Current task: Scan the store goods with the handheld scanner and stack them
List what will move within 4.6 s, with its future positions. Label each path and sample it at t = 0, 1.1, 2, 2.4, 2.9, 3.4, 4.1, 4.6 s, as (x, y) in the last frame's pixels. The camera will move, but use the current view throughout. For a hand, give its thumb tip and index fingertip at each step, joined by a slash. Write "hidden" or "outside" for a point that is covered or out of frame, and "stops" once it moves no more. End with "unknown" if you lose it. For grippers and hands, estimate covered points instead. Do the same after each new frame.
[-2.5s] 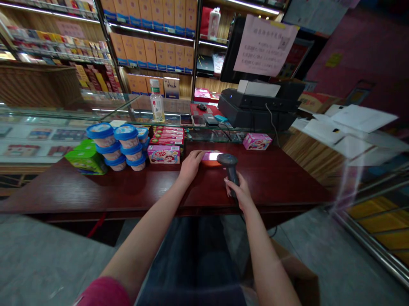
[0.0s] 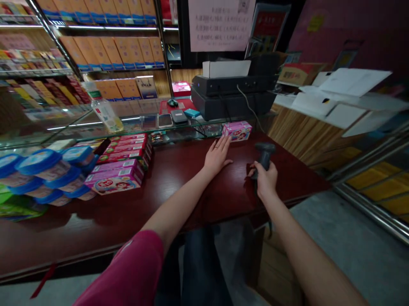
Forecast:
handheld barcode scanner: (265, 156) (210, 171) (216, 177) (178, 180) (174, 179) (246, 150) (265, 143) (250, 158)
pink snack box: (238, 133) (185, 160) (181, 182) (124, 199) (113, 195) (110, 190) stops
pink snack box: (235, 125) (235, 125) (235, 125) (235, 125) (235, 125) (235, 125) (237, 128) (221, 148)
left hand: (230, 160)/(231, 136) (170, 168)/(176, 159) (159, 184)/(168, 174) (95, 214)/(102, 199) (78, 207)/(86, 190) (196, 189)/(201, 169) (227, 136)/(233, 126) (210, 152)/(217, 147)
right hand: (252, 160)/(260, 161) (202, 183)/(210, 178) (207, 181)/(216, 179) (168, 188)/(178, 186) (165, 189)/(176, 185) (235, 154)/(245, 154) (256, 148)/(260, 149) (245, 164)/(247, 167)

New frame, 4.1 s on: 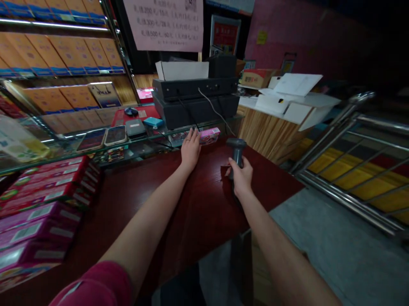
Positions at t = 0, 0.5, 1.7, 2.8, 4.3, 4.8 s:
handheld barcode scanner: (237, 151) (221, 175) (159, 221) (98, 256) (207, 179) (224, 168)
pink snack box: (207, 136) (191, 162) (91, 282) outside (168, 167) (199, 146)
left hand: (198, 145)/(203, 133) (179, 169)/(186, 161) (52, 297)/(74, 269) outside (152, 180)/(156, 172) (187, 152)/(192, 142)
right hand: (228, 158)/(233, 158) (215, 184)/(220, 185) (145, 238)/(164, 227) (81, 285)/(113, 257) (197, 188)/(205, 187) (213, 174)/(219, 176)

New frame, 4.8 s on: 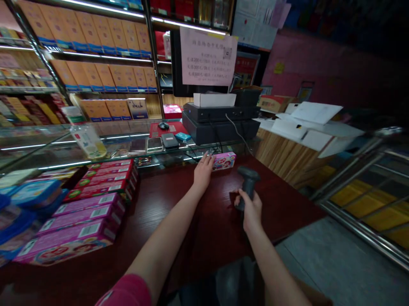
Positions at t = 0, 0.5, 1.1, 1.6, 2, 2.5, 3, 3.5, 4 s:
handheld barcode scanner: (248, 184) (246, 184) (180, 218) (156, 239) (210, 211) (214, 208) (216, 207) (259, 185) (258, 182)
pink snack box: (69, 241) (69, 241) (69, 241) (81, 247) (165, 219) (187, 185) (188, 184) (221, 174) (225, 159)
left hand: (211, 165)/(216, 156) (213, 163)/(217, 150) (103, 248)/(100, 231) (40, 275)/(52, 246) (143, 241)/(154, 222) (173, 197)/(180, 187) (172, 196)/(178, 184) (207, 180)/(214, 169) (217, 163)/(222, 154)
right hand: (238, 187)/(242, 189) (237, 189)/(241, 191) (173, 240)/(177, 229) (149, 260)/(153, 236) (200, 235)/(204, 211) (206, 227)/(211, 221) (206, 226)/(213, 218) (253, 189)/(256, 184) (250, 188)/(254, 181)

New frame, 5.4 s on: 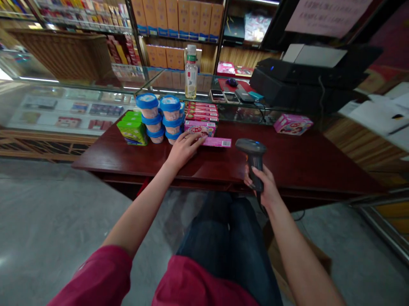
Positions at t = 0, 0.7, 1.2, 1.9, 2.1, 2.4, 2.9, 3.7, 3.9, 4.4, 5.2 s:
handheld barcode scanner: (254, 158) (250, 158) (312, 150) (334, 147) (334, 146) (334, 145) (335, 144) (247, 142) (252, 144) (255, 154) (345, 156)
pink snack box: (213, 142) (215, 143) (255, 138) (297, 135) (296, 135) (304, 127) (301, 127) stops
pink snack box: (201, 128) (201, 128) (201, 128) (201, 128) (201, 128) (201, 128) (201, 128) (203, 130) (216, 133) (220, 137) (279, 139)
left hand: (196, 145)/(207, 137) (199, 147)/(208, 141) (243, 143)/(250, 137) (287, 138)/(296, 129) (287, 140)/(293, 132) (296, 126)/(297, 121) (294, 127)/(299, 121) (191, 134)/(196, 119) (201, 139)/(209, 132) (207, 143)/(214, 138) (268, 140)/(270, 137)
right hand: (250, 167)/(249, 164) (246, 168)/(245, 167) (308, 147)/(307, 152) (322, 146)/(326, 148) (322, 145)/(327, 147) (321, 146)/(326, 147) (322, 143)/(325, 148) (243, 151)/(241, 148) (249, 156)/(246, 152) (250, 164)/(249, 162) (335, 154)/(336, 156)

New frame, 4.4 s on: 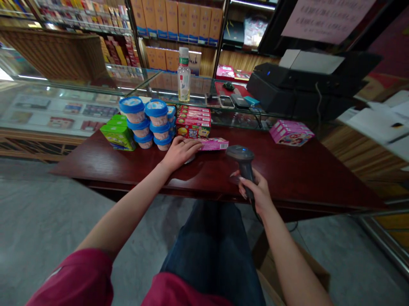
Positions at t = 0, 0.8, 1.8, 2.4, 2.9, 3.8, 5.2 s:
handheld barcode scanner: (244, 165) (340, 170) (317, 158) (239, 148) (242, 155) (316, 159) (314, 161)
pink snack box: (210, 144) (268, 149) (300, 140) stops
red snack box: (193, 129) (193, 129) (193, 129) (206, 132) (215, 135) (250, 145) (306, 145)
left hand: (195, 151)/(203, 145) (260, 149)/(262, 145) (255, 142)/(269, 133) (198, 138)/(206, 125) (205, 141)/(217, 135) (239, 147)/(248, 139) (265, 146)/(279, 131)
right hand: (238, 176)/(238, 173) (330, 166)/(330, 169) (308, 163)/(309, 163) (233, 159)/(232, 150) (235, 165)/(236, 158) (306, 162)/(307, 162) (307, 163)/(304, 163)

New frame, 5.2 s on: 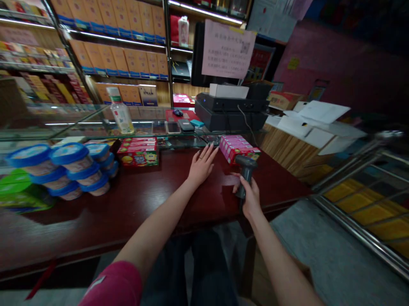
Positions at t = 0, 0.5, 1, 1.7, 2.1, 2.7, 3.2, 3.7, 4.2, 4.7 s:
handheld barcode scanner: (245, 172) (172, 173) (182, 172) (239, 170) (291, 181) (285, 178) (230, 166) (169, 160) (174, 165) (179, 162)
red snack box: (139, 155) (140, 158) (160, 160) (182, 170) (234, 172) (250, 161) stops
red snack box: (139, 144) (139, 144) (139, 144) (139, 144) (139, 144) (139, 144) (139, 144) (142, 151) (155, 153) (156, 155)
left hand: (211, 164)/(218, 149) (136, 164)/(133, 147) (148, 166)/(157, 158) (167, 175)/(172, 165) (219, 175)/(227, 166) (241, 165)/(248, 156) (169, 163)/(174, 146) (137, 161)/(142, 147) (143, 159)/(150, 150) (142, 161)/(150, 152)
right hand: (240, 176)/(241, 175) (171, 186)/(168, 178) (177, 184)/(177, 176) (227, 177)/(235, 172) (275, 178)/(285, 180) (271, 177)/(282, 178) (220, 175)/(229, 168) (166, 169)/(168, 163) (170, 175)/(173, 169) (175, 174)/(178, 168)

